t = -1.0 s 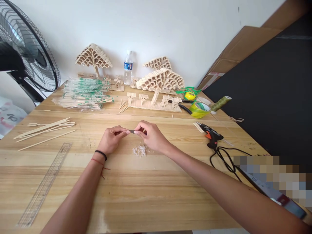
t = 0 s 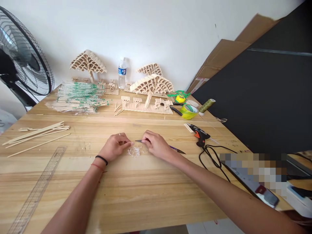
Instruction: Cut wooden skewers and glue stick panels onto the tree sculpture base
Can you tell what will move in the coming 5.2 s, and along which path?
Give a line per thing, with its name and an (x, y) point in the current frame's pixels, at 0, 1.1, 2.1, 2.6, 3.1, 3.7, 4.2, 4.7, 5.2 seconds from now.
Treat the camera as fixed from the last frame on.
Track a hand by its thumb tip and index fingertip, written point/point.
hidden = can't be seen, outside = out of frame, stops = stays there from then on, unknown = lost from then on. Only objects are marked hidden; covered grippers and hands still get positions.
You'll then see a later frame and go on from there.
purple double-ended craft knife: (160, 144) (160, 141) (158, 136) (164, 139) (170, 144) (171, 149) (178, 166) (175, 174) (183, 175)
left hand: (133, 142)/(132, 148) (126, 137)/(130, 139) (121, 139)/(125, 142) stops
right hand: (145, 139)/(144, 142) (149, 134)/(148, 138) (148, 129)/(146, 131) (156, 131)/(154, 133) (163, 134)/(160, 136) (163, 137)/(160, 138) (166, 145)/(165, 148) (166, 149)/(164, 152) (165, 167)/(163, 175)

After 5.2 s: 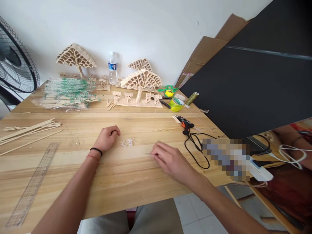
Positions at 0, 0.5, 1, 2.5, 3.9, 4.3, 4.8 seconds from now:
purple double-ended craft knife: (169, 158) (157, 157) (155, 149) (148, 153) (147, 152) (148, 154) (149, 146)
left hand: (116, 133)/(119, 137) (116, 133)/(119, 137) (116, 133)/(119, 137) (115, 133)/(119, 137) (116, 133)/(119, 137) (115, 133)/(119, 137) (125, 133)/(126, 135)
right hand: (154, 153)/(153, 160) (148, 161)/(145, 169) (146, 154)/(144, 161) (137, 155)/(136, 161) (135, 152)/(133, 157) (134, 152)/(133, 157) (136, 143)/(135, 146)

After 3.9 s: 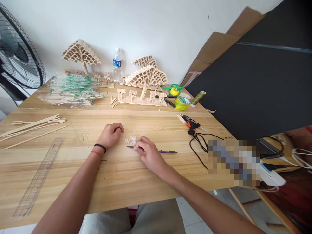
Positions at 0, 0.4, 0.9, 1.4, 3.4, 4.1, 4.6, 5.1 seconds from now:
purple double-ended craft knife: (152, 150) (153, 152) (154, 144) (152, 141) (166, 140) (166, 140) (161, 136) (157, 135)
left hand: (120, 130)/(123, 134) (120, 131)/(123, 134) (130, 130)/(130, 133) (133, 134)/(132, 136) (125, 131)/(131, 133) (126, 131)/(131, 133) (124, 124)/(126, 126) (110, 121)/(115, 120)
right hand: (139, 150)/(137, 154) (138, 150)/(137, 155) (140, 141)/(139, 144) (138, 134)/(137, 136) unknown

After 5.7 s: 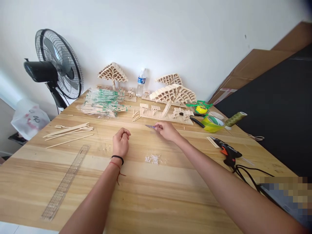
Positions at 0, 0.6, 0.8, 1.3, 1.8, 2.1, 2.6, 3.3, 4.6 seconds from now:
purple double-ended craft knife: (166, 131) (159, 127) (159, 127) (159, 127) (161, 140) (157, 138) (164, 143) (142, 185) (149, 190)
right hand: (156, 128)/(153, 128) (148, 123)/(146, 125) (147, 123)/(146, 125) (145, 124)/(146, 126) (149, 141)/(148, 145) (146, 140)/(144, 142) (152, 147)/(153, 150) (134, 172)/(128, 171) (142, 169)/(136, 168)

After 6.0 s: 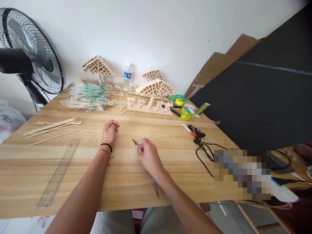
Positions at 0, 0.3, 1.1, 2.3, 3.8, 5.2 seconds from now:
purple double-ended craft knife: (149, 166) (158, 134) (147, 130) (165, 149) (196, 165) (190, 167)
right hand: (140, 145)/(137, 145) (148, 130)/(146, 132) (138, 130)/(138, 132) (159, 139)/(158, 142) (185, 147)/(185, 150) (185, 149)/(184, 151)

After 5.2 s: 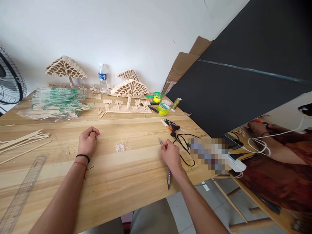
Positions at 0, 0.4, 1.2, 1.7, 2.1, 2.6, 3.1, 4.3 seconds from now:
purple double-ended craft knife: (168, 161) (147, 166) (133, 177) (118, 191) (117, 191) (121, 194) (123, 186) (134, 176)
left hand: (96, 135)/(99, 135) (96, 135)/(99, 135) (102, 133)/(105, 128) (91, 130)/(96, 128) (88, 130)/(94, 128) (78, 125)/(88, 129) (95, 132)/(93, 125) (96, 131)/(99, 132)
right hand: (163, 145)/(161, 148) (143, 148)/(140, 150) (126, 153)/(127, 156) (113, 162)/(113, 166) (111, 163)/(113, 166) (109, 171)/(106, 173) (113, 166)/(109, 165) (120, 161)/(120, 166)

